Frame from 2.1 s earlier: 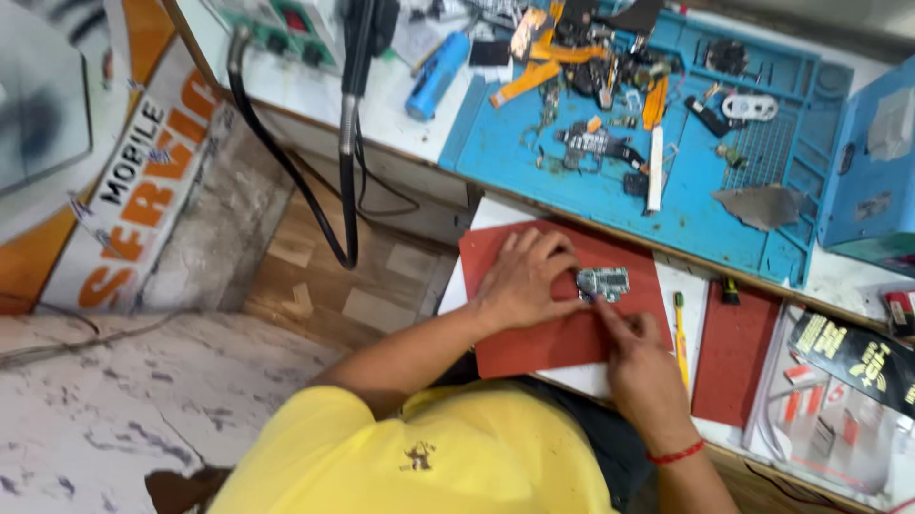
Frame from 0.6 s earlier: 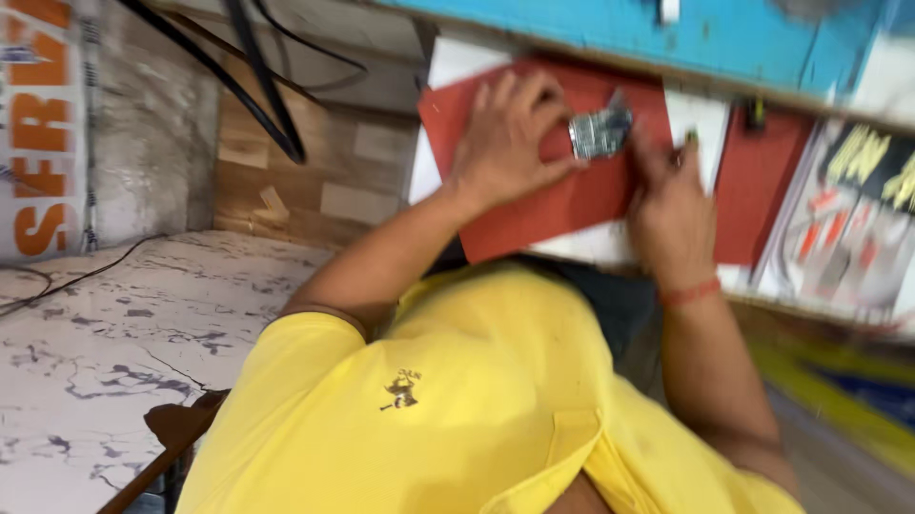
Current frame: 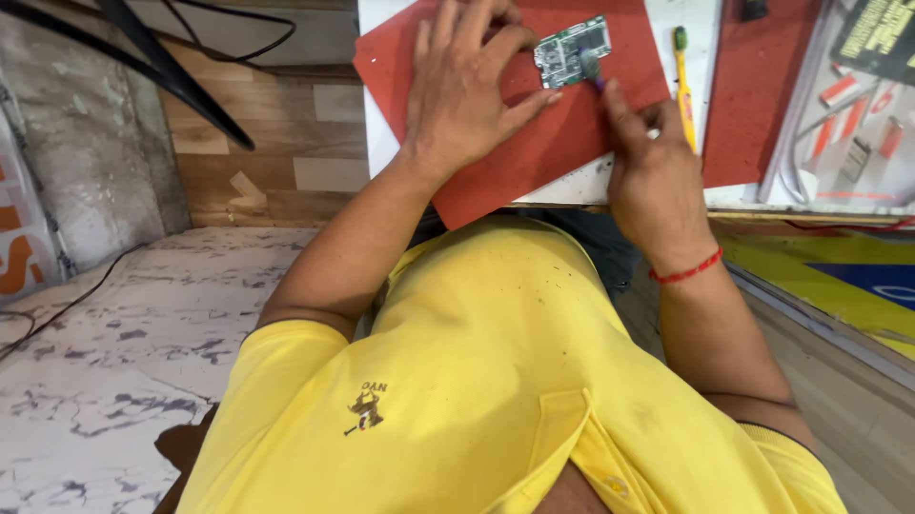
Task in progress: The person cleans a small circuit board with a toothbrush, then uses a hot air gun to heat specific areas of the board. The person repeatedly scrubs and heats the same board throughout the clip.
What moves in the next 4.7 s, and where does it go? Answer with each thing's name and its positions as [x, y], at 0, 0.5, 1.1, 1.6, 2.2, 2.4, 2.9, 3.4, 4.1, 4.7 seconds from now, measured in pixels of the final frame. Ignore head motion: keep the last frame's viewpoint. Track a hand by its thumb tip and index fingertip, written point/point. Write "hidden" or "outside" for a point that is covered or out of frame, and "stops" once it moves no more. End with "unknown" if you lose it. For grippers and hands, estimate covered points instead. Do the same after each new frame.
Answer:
small green circuit board: [572, 53] [575, 46] [581, 29] [578, 33] [575, 38] [582, 19] [575, 31] [573, 41] stops
purple toothbrush: [602, 86] [612, 53] [564, 41] [573, 81] [567, 72] [569, 65] [572, 54] [579, 66] [596, 68] [612, 51]
left hand: [551, 96]/[526, 49] [554, 87]/[532, 34] [550, 76]/[529, 23] [554, 79]/[533, 26] [547, 81]/[531, 18] [551, 77]/[532, 2] [547, 84]/[520, 42] [547, 88]/[529, 33] [548, 92]/[521, 50] [549, 85]/[525, 37]
right hand: [636, 130]/[612, 67] [633, 109]/[609, 52] [606, 122]/[574, 55] [619, 125]/[591, 67] [608, 116]/[573, 57] [621, 125]/[585, 65] [625, 104]/[589, 48] [624, 121]/[591, 61] [629, 118]/[608, 59] [642, 106]/[612, 44]

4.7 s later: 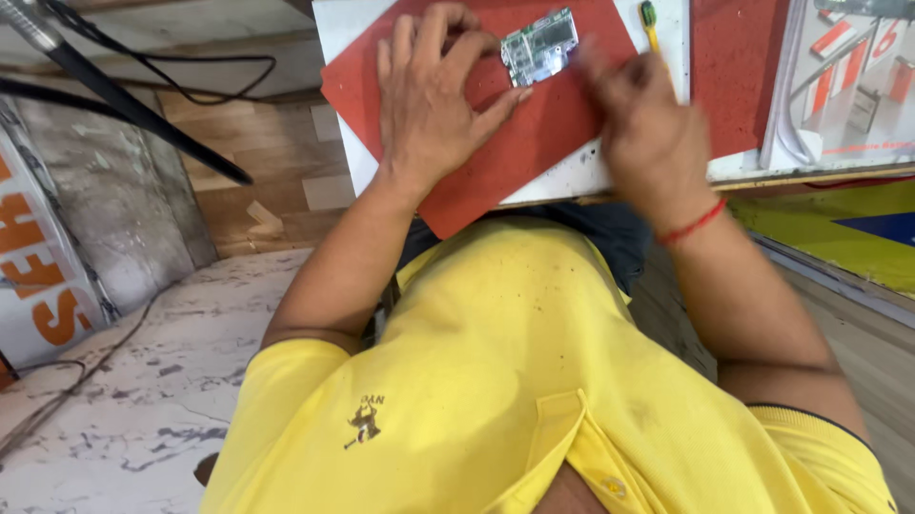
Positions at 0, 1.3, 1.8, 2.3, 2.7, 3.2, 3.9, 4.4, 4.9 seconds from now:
purple toothbrush: [579, 53] [519, 121] [497, 73] [511, 109] [506, 99] [495, 84] [511, 115] [507, 49] [506, 89]
left hand: [521, 93]/[490, 51] [496, 152]/[512, 117] [469, 124]/[503, 81] [460, 130]/[498, 87] [469, 131]/[497, 94] [466, 124]/[495, 86] [468, 142]/[500, 102] [471, 103]/[495, 56] [470, 118]/[500, 87]
right hand: [618, 102]/[577, 47] [598, 93]/[573, 66] [576, 82]/[585, 23] [577, 86]/[586, 26] [583, 78]/[585, 19] [582, 72]/[582, 17] [578, 72]/[583, 16] [582, 74]/[589, 16] [579, 76]/[581, 18]

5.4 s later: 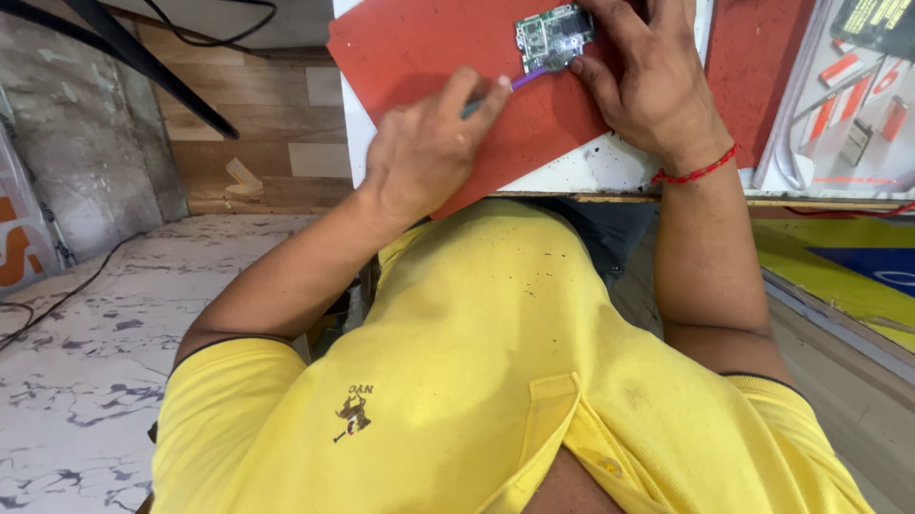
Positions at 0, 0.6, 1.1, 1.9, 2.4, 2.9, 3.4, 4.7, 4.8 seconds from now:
purple toothbrush: [512, 84] [506, 73] [509, 84] [503, 41] [500, 77] [494, 77] [490, 62] [515, 42] [512, 60]
left hand: [457, 102]/[501, 65] [456, 104]/[493, 69] [451, 98]/[502, 59] [457, 85]/[508, 45] [445, 98]/[485, 61] [435, 96]/[485, 54] [448, 100]/[485, 62] [484, 94]/[496, 64] [490, 95]/[504, 84]
right hand: [585, 64]/[591, 8] [587, 62]/[597, 4] [591, 58]/[602, 1] [586, 61]/outside [581, 59]/outside [586, 55]/outside [585, 63]/[593, 2] [589, 63]/[621, 5] [572, 97]/[586, 55]

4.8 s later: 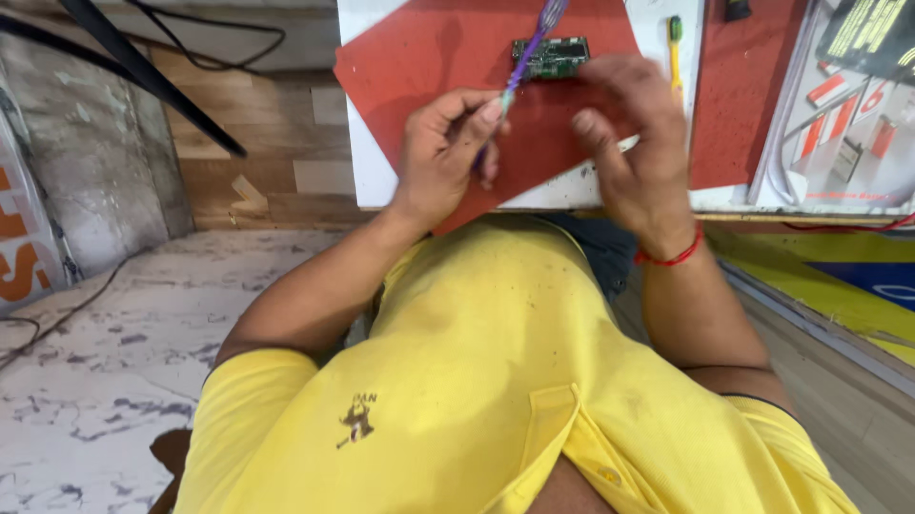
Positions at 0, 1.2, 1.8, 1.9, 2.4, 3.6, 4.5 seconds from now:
small green circuit board: [550, 57] [558, 34] [558, 43] [558, 44] stops
purple toothbrush: [516, 77] [577, 61] [581, 59] [574, 90] [575, 64] [593, 73] [579, 75]
left hand: [496, 110]/[509, 100] [547, 70]/[514, 16] [553, 80]/[504, 36] [558, 81]/[505, 38] [551, 83]/[509, 34] [544, 92]/[513, 47] [546, 86]/[512, 46]
right hand: [573, 111]/[585, 72] [603, 115]/[583, 64] [604, 128]/[583, 75] [612, 135]/[593, 86] [611, 125]/[587, 60] [614, 130]/[593, 75] [609, 142]/[588, 78]

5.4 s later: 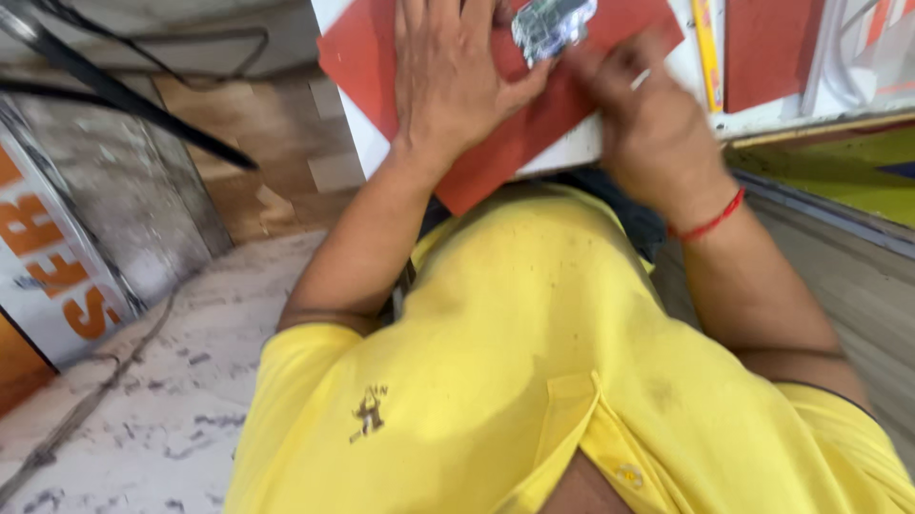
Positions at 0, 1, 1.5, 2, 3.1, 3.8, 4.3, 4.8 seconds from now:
purple toothbrush: [572, 43] [573, 73] [539, 19] [544, 60] [567, 68] [547, 57] [563, 63] [547, 51]
right hand: [623, 95]/[589, 42] [615, 110]/[582, 64] [605, 81]/[559, 27] [611, 100]/[567, 52] [624, 108]/[579, 54] [612, 88]/[566, 52] [615, 111]/[572, 63] [615, 92]/[569, 40]

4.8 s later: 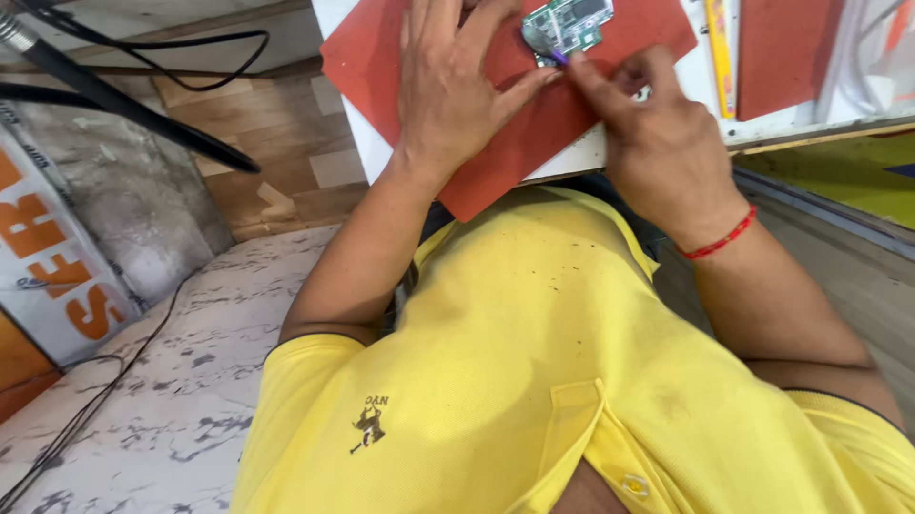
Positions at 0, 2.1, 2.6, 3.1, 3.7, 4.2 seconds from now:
small green circuit board: [568, 26] hidden hidden hidden [549, 15] [536, 32]
purple toothbrush: [562, 60] [578, 18] [531, 38] [593, 34] [563, 46] [576, 36]
right hand: [627, 103]/[585, 51] [628, 100]/[573, 48] [606, 105]/[557, 55] [637, 102]/[598, 45] [624, 101]/[584, 42] [618, 108]/[570, 46]

